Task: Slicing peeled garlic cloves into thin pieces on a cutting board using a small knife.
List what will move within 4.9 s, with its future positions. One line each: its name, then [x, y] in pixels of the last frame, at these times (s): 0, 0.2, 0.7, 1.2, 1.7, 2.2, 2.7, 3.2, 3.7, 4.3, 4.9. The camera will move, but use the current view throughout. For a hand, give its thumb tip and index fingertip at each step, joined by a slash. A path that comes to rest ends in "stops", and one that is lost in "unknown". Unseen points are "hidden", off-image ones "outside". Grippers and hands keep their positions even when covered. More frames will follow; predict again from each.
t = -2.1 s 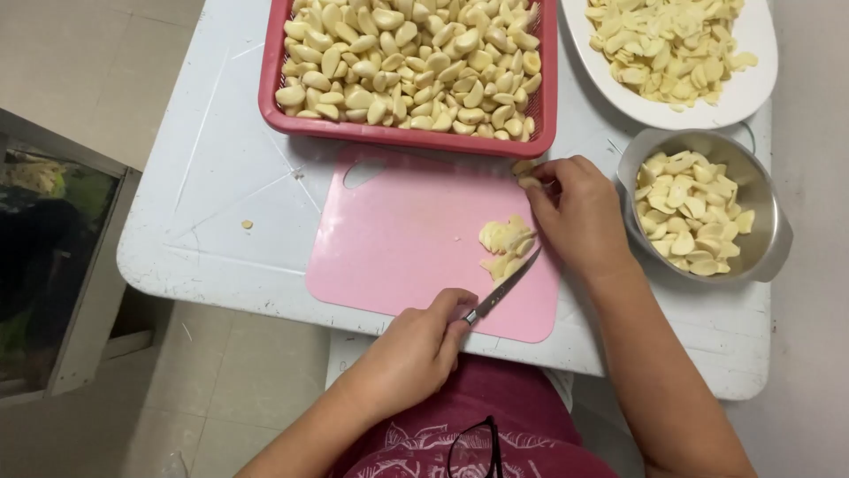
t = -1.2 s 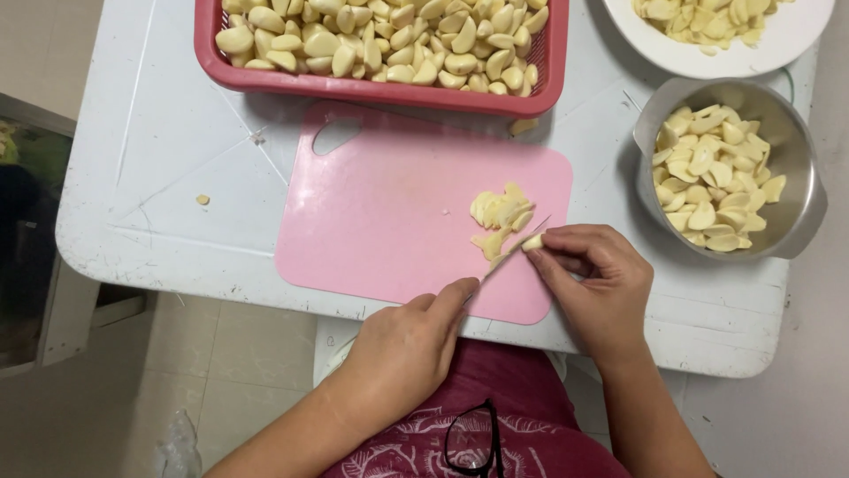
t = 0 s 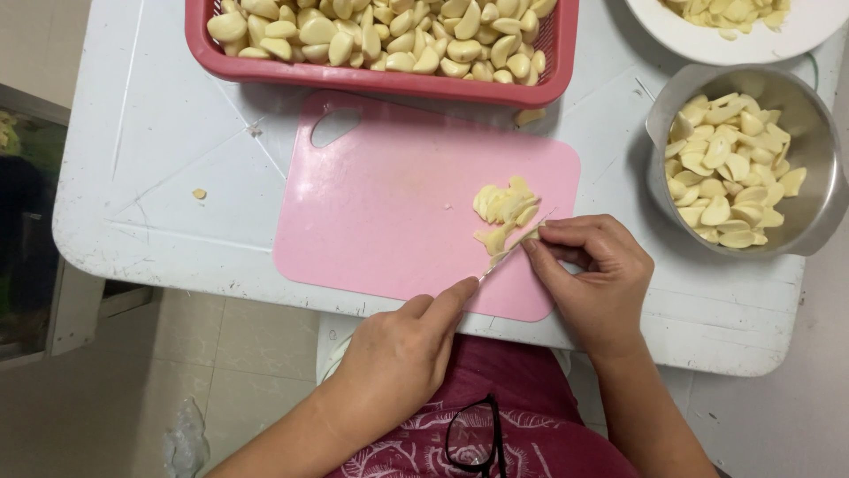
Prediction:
small knife: [488, 272] [488, 273] [493, 268] [491, 268] [493, 271] [497, 265] [506, 251] [498, 266] [496, 266] [502, 259] [494, 271]
left hand: [446, 324]/[471, 280] [446, 328]/[471, 281] [448, 326]/[475, 278] [452, 319]/[475, 276] [445, 329]/[474, 280] [456, 318]/[480, 272] [467, 304]/[489, 262] [454, 321]/[481, 274] [455, 321]/[480, 273] [459, 314]/[486, 269] [447, 329]/[474, 280]

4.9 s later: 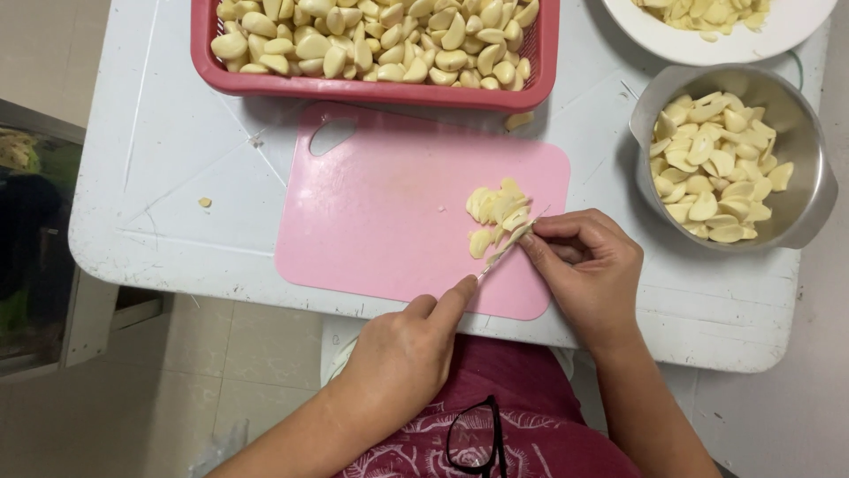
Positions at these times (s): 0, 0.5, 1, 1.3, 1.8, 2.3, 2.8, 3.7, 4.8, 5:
small knife: [487, 270] [492, 263] [502, 248] [487, 261] [490, 266] [495, 260] [502, 251] [490, 267] stops
left hand: [442, 327]/[468, 279] [450, 318]/[475, 273] [457, 310]/[487, 257] [445, 313]/[469, 272] [446, 324]/[471, 275] [457, 314]/[479, 271] [456, 313]/[486, 260] [446, 324]/[472, 276] stops

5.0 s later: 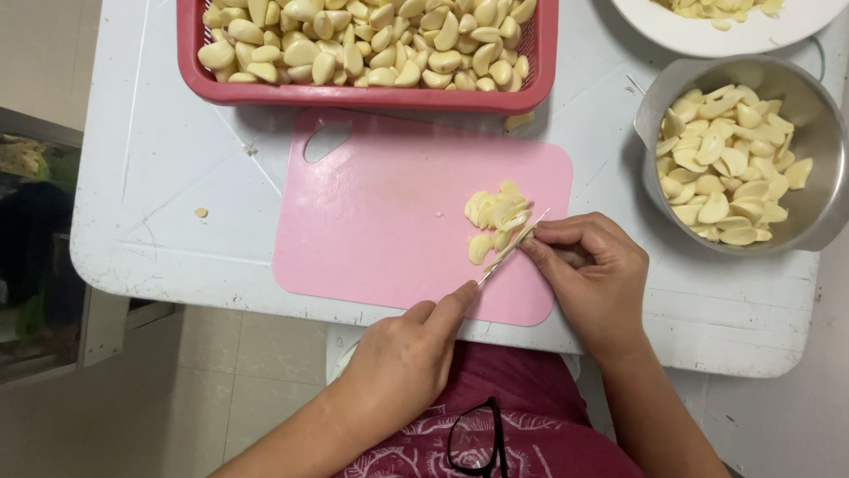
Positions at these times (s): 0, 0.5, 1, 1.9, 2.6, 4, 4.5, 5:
small knife: [487, 275] [494, 267] [491, 266] [493, 270] [501, 259] [492, 272] [497, 265] [502, 258]
left hand: [444, 332]/[470, 284] [455, 325]/[477, 277] [446, 321]/[474, 274] [449, 327]/[475, 281] [457, 322]/[485, 270] [447, 328]/[474, 280] [457, 321]/[482, 275] [456, 318]/[485, 270]

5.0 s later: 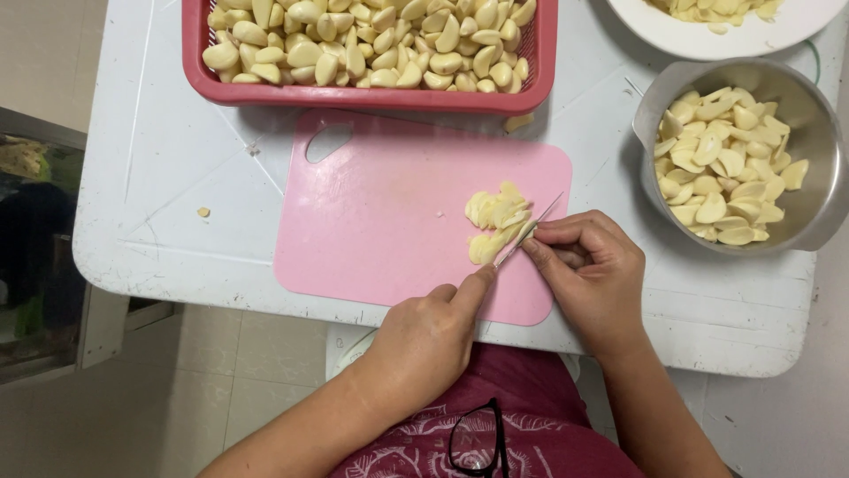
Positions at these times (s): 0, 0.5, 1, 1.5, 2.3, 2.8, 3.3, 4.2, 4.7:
small knife: [503, 259] [493, 265] [471, 285] [470, 293] [475, 282] [484, 274] [493, 279] stops
peeled garlic clove: [517, 123] [517, 123] [517, 123] [517, 129] [521, 250] [524, 244] stops
left hand: [457, 318]/[485, 271] [440, 326]/[476, 277] [444, 309]/[465, 293] [441, 318]/[457, 301] [451, 320]/[463, 287] [449, 326]/[465, 284] [448, 337]/[474, 289] [442, 339]/[472, 286] [444, 342]/[473, 292]
right hand: [527, 241]/[536, 235] [528, 241]/[533, 230] [689, 166]/[718, 145] [521, 138]/[522, 127] [529, 258]/[526, 251] stops

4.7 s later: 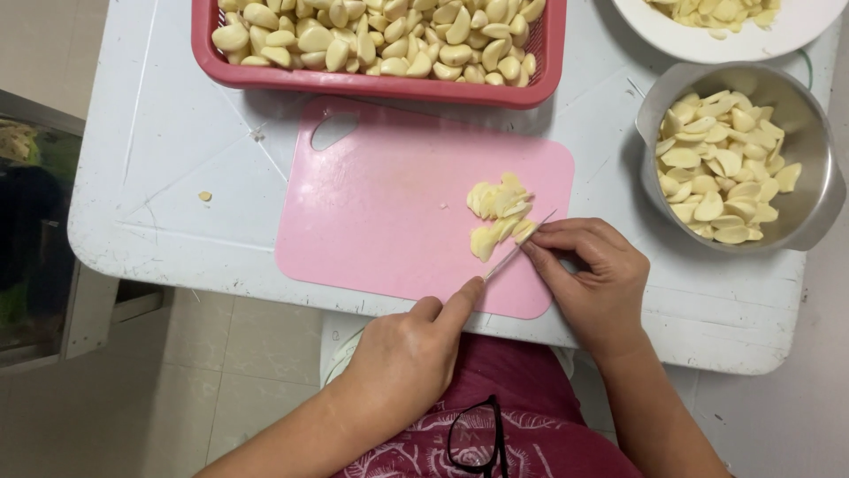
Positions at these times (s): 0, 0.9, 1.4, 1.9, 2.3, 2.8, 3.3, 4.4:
small knife: [494, 271] [512, 248] [492, 262] [495, 270] [506, 257] [511, 251] [503, 252] [509, 256]
left hand: [443, 329]/[475, 280] [461, 310]/[496, 254] [449, 318]/[473, 274] [442, 329]/[475, 280] [460, 314]/[487, 266] [453, 317]/[494, 260] [451, 311]/[487, 260] [451, 324]/[491, 265]

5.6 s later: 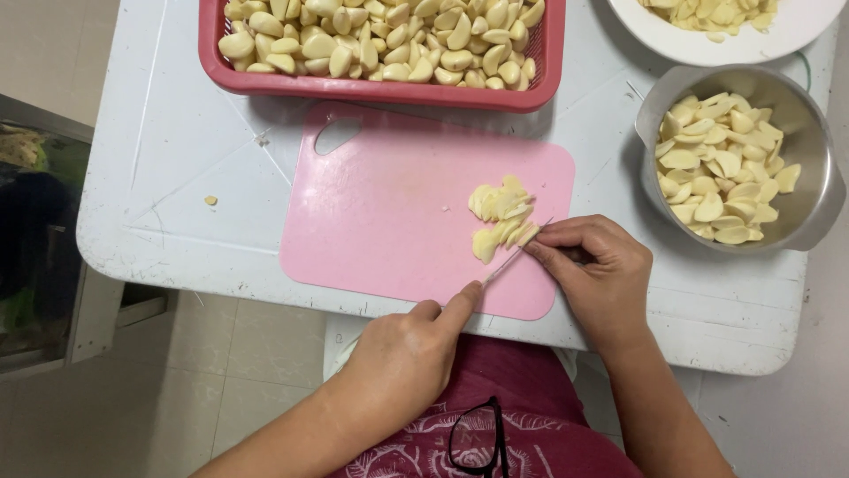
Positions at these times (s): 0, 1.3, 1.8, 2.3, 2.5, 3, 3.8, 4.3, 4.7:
small knife: [492, 276] [476, 269] [459, 284] [424, 257] [414, 249] [399, 240] [399, 232] stops
peeled garlic clove: [529, 236] [536, 243] [569, 237] hidden hidden hidden hidden hidden hidden
left hand: [440, 334]/[473, 284] [448, 298]/[461, 277] [434, 310]/[444, 279] [399, 292]/[407, 253] [388, 285]/[397, 244] [376, 276]/[384, 237] stops
right hand: [527, 244]/[539, 242] [585, 238]/[595, 226] [565, 244]/[575, 229] [593, 118]/[609, 77] [487, 7]/outside outside outside outside outside

